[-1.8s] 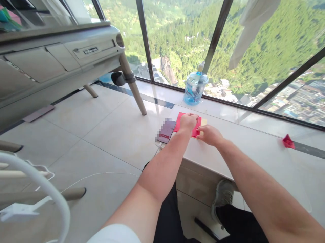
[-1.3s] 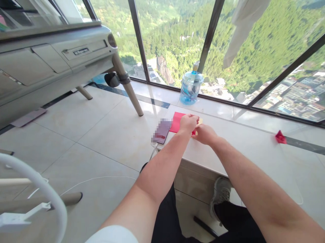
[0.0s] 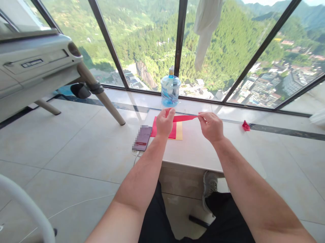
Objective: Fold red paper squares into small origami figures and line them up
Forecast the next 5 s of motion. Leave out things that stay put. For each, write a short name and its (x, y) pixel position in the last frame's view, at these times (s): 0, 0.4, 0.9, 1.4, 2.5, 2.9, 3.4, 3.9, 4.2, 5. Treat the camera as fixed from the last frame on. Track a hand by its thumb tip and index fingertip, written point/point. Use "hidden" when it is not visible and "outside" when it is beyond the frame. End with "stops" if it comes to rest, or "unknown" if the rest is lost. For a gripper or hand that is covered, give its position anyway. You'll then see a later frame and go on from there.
red paper square: (183, 118) (201, 135) (206, 132) (205, 131) (206, 135) (201, 137) (203, 142) stops
left hand: (173, 109)/(174, 110) (199, 129)/(196, 127) (204, 129)/(199, 126) (197, 130)/(195, 128) (199, 123)/(198, 127) (204, 127)/(200, 128) (208, 131)/(204, 130) stops
right hand: (200, 117)/(197, 118) (219, 128)/(218, 129) (216, 131)/(216, 134) (212, 133)/(210, 131) (208, 135)/(209, 139) (204, 135)/(204, 138) (207, 132)/(206, 135) stops

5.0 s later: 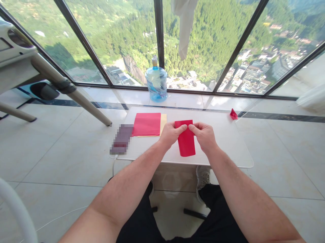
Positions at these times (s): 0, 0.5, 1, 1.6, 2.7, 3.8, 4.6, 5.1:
red paper square: (186, 138) (186, 139) (186, 138) (190, 139) (188, 139) (186, 135) (192, 126) (192, 124)
left hand: (189, 125)/(187, 127) (190, 125)/(187, 126) (190, 125)/(187, 127) (181, 118)/(179, 124) (183, 119)/(181, 124) (186, 126)/(183, 129) (183, 127)/(180, 129) (178, 124)/(179, 126)
right hand: (189, 125)/(188, 128) (189, 125)/(189, 128) (189, 124)/(188, 128) (195, 119)/(195, 124) (193, 120)/(194, 125) (192, 124)/(194, 126) (204, 117)/(206, 120) (205, 117)/(206, 119)

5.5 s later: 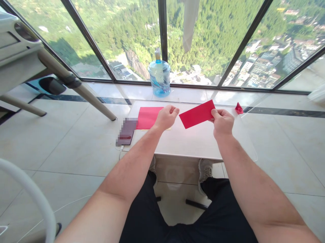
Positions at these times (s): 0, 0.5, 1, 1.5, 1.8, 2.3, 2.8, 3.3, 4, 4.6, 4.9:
red paper square: (197, 115) (191, 121) (190, 120) (190, 120) (191, 122) (189, 120) (190, 120) (191, 128) (189, 129) stops
left hand: (178, 110)/(177, 113) (185, 118)/(184, 121) (183, 115)/(183, 119) (185, 115)/(184, 118) (189, 118)/(188, 123) (177, 114)/(178, 118) (174, 115)/(173, 117) (183, 131)/(186, 130) (184, 132)/(187, 128) stops
right hand: (212, 109)/(213, 112) (194, 119)/(193, 116) (197, 117)/(196, 121) (198, 118)/(196, 120) (194, 119)/(194, 124) (203, 117)/(202, 119) (203, 118)/(205, 120) (196, 127)/(197, 126) (193, 126)/(189, 124) (194, 128)/(188, 127) (194, 131)/(188, 127)

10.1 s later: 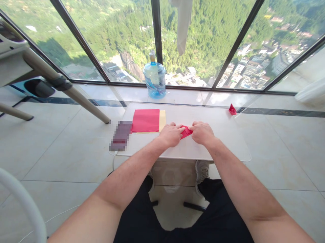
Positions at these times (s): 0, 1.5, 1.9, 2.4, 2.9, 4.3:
left hand: (182, 135)/(184, 131) (180, 134)/(182, 133) (180, 135)/(184, 133) (181, 136)/(183, 138) (183, 139)/(185, 140) (184, 140)/(189, 132)
right hand: (194, 132)/(189, 133) (188, 133)/(188, 129) (194, 132)/(189, 134) (195, 131)/(190, 131) (192, 127)/(193, 128) (190, 126)/(190, 128)

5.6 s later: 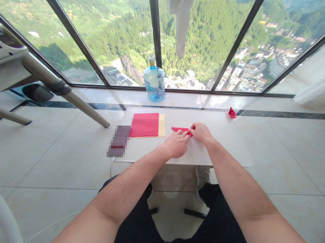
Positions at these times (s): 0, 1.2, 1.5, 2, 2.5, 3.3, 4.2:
left hand: (185, 144)/(191, 135) (185, 144)/(189, 137) (185, 144)/(189, 137) (185, 144)/(188, 139) (180, 141)/(187, 140) (179, 141)/(186, 141) (180, 136)/(180, 130)
right hand: (190, 130)/(191, 132) (191, 132)/(192, 131) (190, 133)/(193, 130) (197, 129)/(197, 130) (187, 136)/(194, 134) (201, 128)/(202, 129) (188, 136)/(187, 131)

